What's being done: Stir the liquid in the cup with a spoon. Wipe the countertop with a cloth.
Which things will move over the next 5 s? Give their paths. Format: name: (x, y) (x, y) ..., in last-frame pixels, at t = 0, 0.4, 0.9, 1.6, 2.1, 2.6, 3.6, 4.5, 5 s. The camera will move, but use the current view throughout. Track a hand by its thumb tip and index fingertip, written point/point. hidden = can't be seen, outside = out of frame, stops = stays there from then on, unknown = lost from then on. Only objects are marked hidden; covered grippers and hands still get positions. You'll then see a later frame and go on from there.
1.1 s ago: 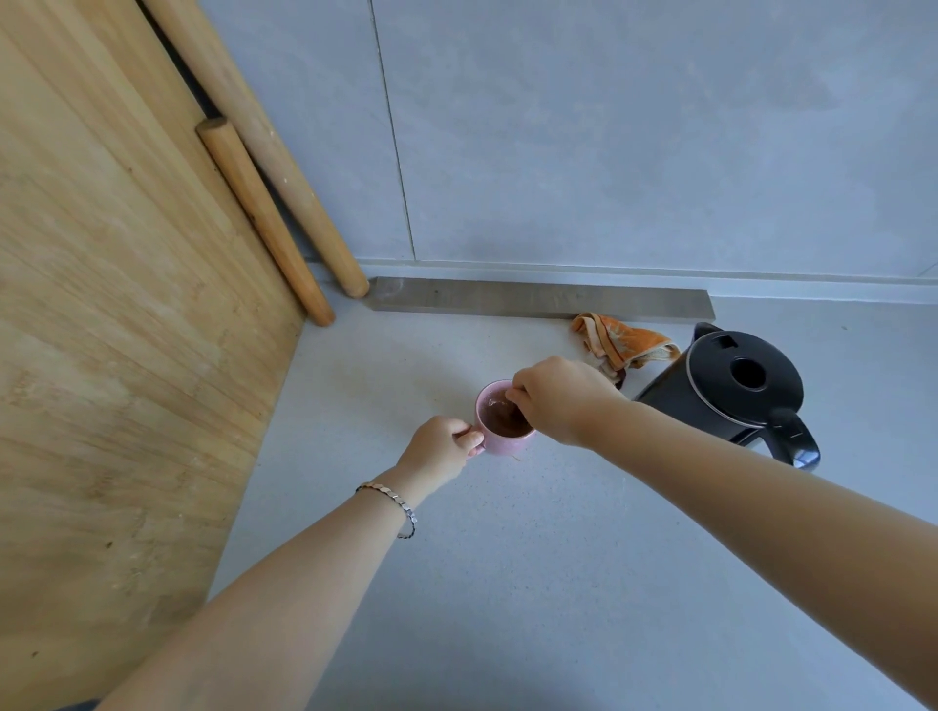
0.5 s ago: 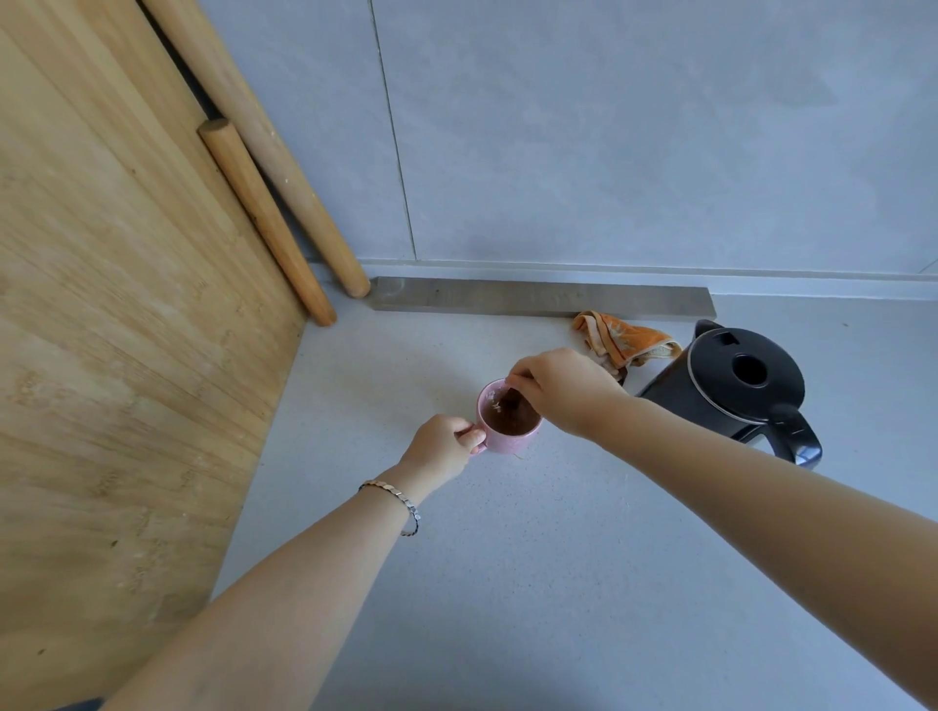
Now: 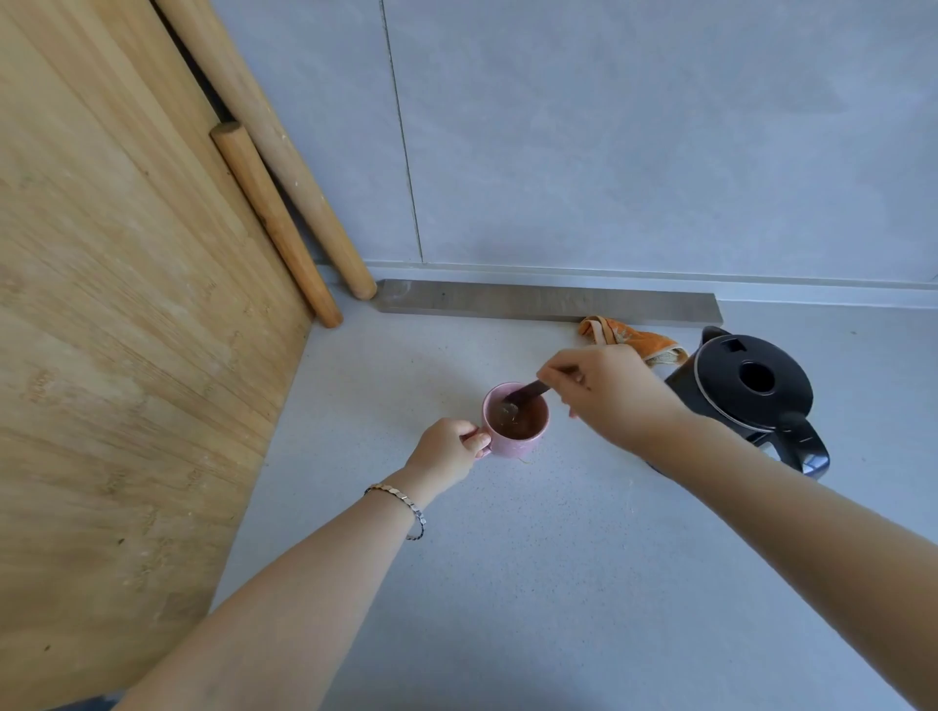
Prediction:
pink cup: (516, 421) (514, 420) (514, 421) (512, 422) (512, 422) (512, 422) (501, 417) (425, 403) (473, 432)
flat metal stirring spoon: (536, 388) (588, 401) (601, 411) (675, 234) (634, 301) stops
orange patterned cloth: (627, 339) (627, 339) (627, 339) (627, 339) (627, 339) (627, 339) (587, 422) (519, 418) (590, 514)
left hand: (483, 434)/(480, 458) (481, 436)/(486, 451) (483, 438)/(487, 453) (469, 332)/(481, 332) (485, 325)/(506, 319) (488, 333)/(505, 329) (470, 454)/(475, 453) (400, 443)/(404, 449) (446, 473)/(454, 477)
right hand: (544, 368)/(535, 375) (616, 412)/(600, 406) (626, 423)/(612, 419) (731, 218)/(717, 219) (690, 293)/(672, 293) (636, 311)/(646, 302) (548, 438)/(572, 413) (493, 435)/(493, 416) (587, 530)/(573, 506)

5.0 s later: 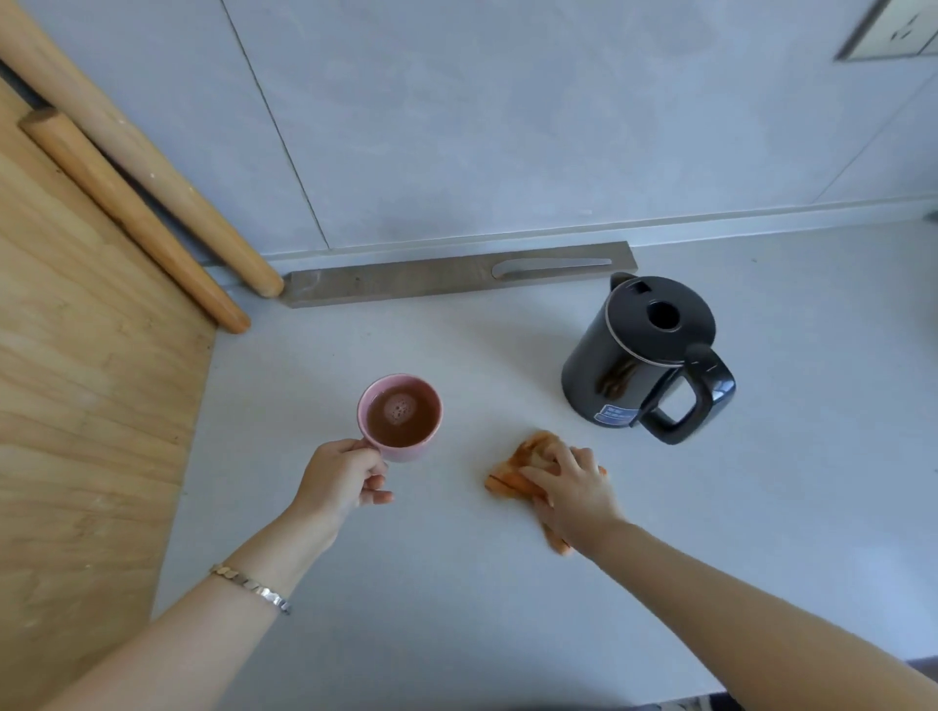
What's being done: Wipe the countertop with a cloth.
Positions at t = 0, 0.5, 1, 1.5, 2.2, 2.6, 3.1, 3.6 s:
pink cup: (400, 418) (440, 436) (417, 424) (449, 418) (454, 405) stops
orange patterned cloth: (533, 476) (622, 485) (527, 529) (619, 506) (538, 430) (497, 390) (547, 254) (552, 276)
left hand: (377, 464)/(383, 468) (414, 482)/(419, 489) (395, 471)/(398, 478) (430, 463)/(437, 462) (438, 395)/(440, 400) (491, 343)/(499, 356) (499, 189)/(507, 223) (532, 273)/(521, 272)
right hand: (533, 492)/(517, 472) (618, 477)/(643, 476) (535, 551)/(506, 524) (609, 496)/(600, 476) (537, 433)/(531, 402) (515, 380)/(547, 331) (559, 175)/(573, 168) (553, 267)/(545, 243)

